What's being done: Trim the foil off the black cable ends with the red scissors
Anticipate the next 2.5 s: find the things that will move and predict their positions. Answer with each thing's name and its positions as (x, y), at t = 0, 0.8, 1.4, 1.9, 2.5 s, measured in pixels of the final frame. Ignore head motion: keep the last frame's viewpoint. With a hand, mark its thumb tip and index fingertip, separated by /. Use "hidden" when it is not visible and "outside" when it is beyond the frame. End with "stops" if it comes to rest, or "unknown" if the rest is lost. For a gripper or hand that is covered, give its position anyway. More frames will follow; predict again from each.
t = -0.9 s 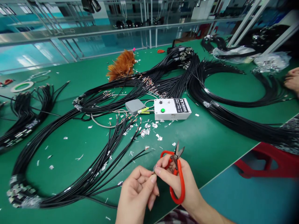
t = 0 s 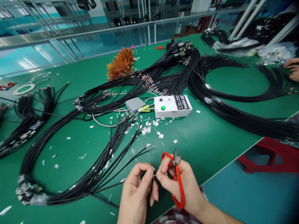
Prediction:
red scissors: (176, 173) (171, 180) (172, 174) (162, 176) (163, 177)
black cable with foil end: (152, 180) (152, 181) (143, 179) (142, 183) (143, 183)
left hand: (154, 167)/(152, 173) (153, 172)/(153, 179) (144, 167)/(145, 176) (143, 169)/(143, 180) (144, 170)/(143, 180)
right hand: (157, 174)/(164, 174) (157, 177)/(162, 180) (157, 177)/(163, 176) (152, 183)/(166, 176) (156, 179)/(169, 180)

